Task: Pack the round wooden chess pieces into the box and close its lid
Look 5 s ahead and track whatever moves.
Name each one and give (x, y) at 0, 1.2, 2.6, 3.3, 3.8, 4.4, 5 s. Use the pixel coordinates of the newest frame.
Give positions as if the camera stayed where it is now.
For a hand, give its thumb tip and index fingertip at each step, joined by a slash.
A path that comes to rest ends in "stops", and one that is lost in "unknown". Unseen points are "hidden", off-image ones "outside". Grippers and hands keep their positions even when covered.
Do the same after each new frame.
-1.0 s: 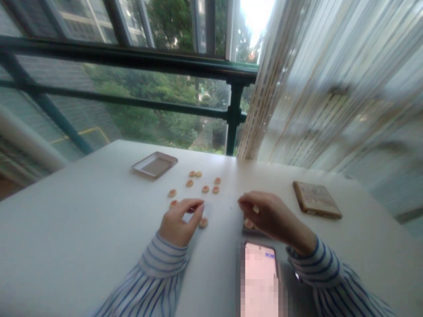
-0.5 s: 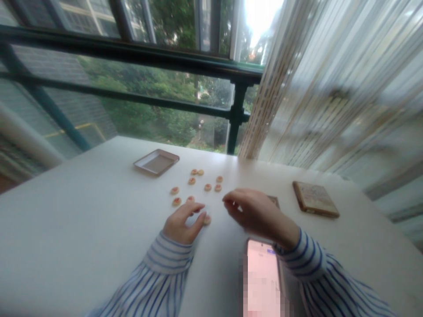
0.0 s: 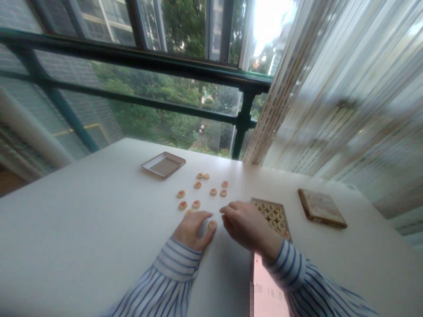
round wooden chess piece: (212, 225) (212, 223) (244, 208) (258, 198) (259, 205) (265, 204) (262, 207)
left hand: (214, 226)/(213, 216) (212, 225)/(212, 219) (244, 214)/(242, 203) (262, 204)/(258, 194) (261, 212)/(258, 203) (265, 210)/(262, 204) (260, 208)/(261, 204)
right hand: (225, 218)/(224, 219) (225, 222)/(225, 226) (263, 210)/(255, 205) (277, 204)/(270, 200) (273, 206)/(268, 202) (272, 208)/(265, 205) (266, 214)/(260, 209)

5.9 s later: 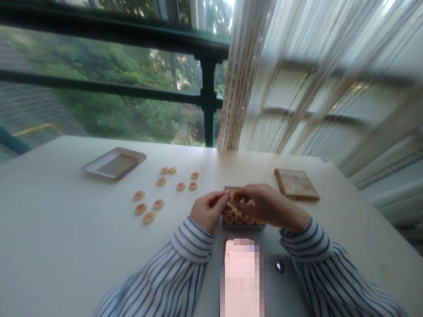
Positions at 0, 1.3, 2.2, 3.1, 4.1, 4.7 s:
round wooden chess piece: (235, 197) (238, 204) stops
left hand: (229, 197)/(231, 196) (220, 195)/(220, 195) stops
right hand: (239, 206)/(235, 205) (241, 210)/(243, 211) stops

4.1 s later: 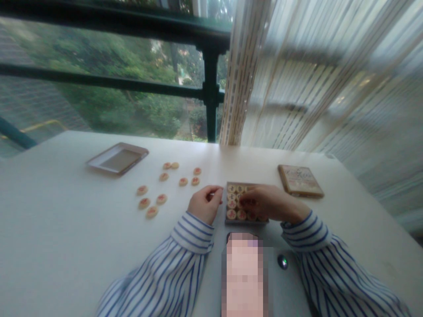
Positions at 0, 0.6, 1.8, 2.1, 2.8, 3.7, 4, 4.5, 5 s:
left hand: (223, 191)/(223, 191) (223, 191)/(224, 191) (225, 192)/(224, 192) (227, 193)/(225, 192) (200, 193)/(199, 189) (153, 211)/(147, 202) (155, 215)/(153, 207) (157, 214)/(156, 209) (157, 212)/(156, 204)
right hand: (246, 207)/(247, 211) (245, 207)/(246, 209) (249, 194)/(248, 197) (249, 191)/(248, 194) (244, 190)/(245, 195) (206, 192)/(207, 197) (191, 202)/(194, 207) (179, 212)/(181, 213) (182, 211)/(184, 211)

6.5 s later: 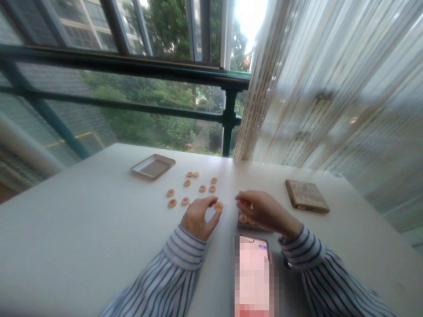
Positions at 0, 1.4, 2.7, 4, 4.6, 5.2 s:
round wooden chess piece: (219, 206) (242, 198) (244, 198) stops
left hand: (218, 210)/(217, 200) (240, 205)/(239, 196) (242, 204)/(241, 200) (242, 200)/(239, 197) (242, 201)/(240, 200) (243, 202)/(242, 200)
right hand: (240, 205)/(236, 204) (252, 202)/(247, 201) (250, 204)/(243, 203) (249, 205)/(242, 198) stops

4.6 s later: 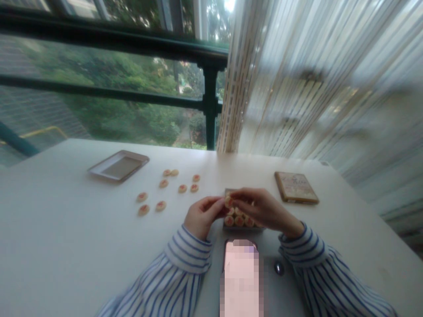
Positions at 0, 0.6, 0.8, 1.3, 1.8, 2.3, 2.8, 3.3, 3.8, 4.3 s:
round wooden chess piece: (228, 201) (229, 201) (229, 202) (230, 201) (230, 202) (231, 201) (238, 200) (248, 203) (250, 205) (249, 207)
right hand: (235, 204)/(227, 200) (235, 203)/(228, 199) (235, 203)/(228, 201) (233, 205)/(231, 204) (235, 208)/(228, 203) (235, 211)/(231, 204) (241, 208)/(237, 205) (253, 208)/(248, 208) (253, 212)/(250, 210) (251, 212)/(251, 213)

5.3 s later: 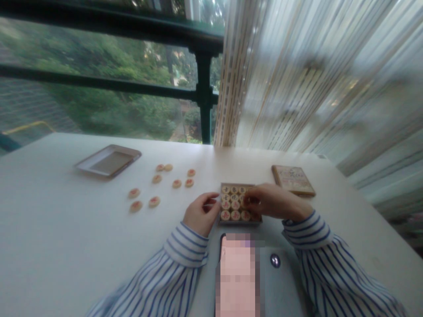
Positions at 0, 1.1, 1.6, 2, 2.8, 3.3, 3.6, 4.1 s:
left hand: (222, 203)/(219, 196) (221, 203)/(219, 197) (221, 204)/(218, 198) (222, 204)/(219, 197) (223, 205)/(223, 198) (219, 203)/(220, 196) (211, 202)/(212, 197) (166, 199)/(168, 193)
right hand: (249, 206)/(248, 207) (250, 207)/(248, 210) (250, 208)/(249, 210) (251, 203)/(253, 203) (257, 189)/(254, 184) (249, 189)/(250, 192) (242, 196)/(244, 201) (215, 206)/(218, 211)

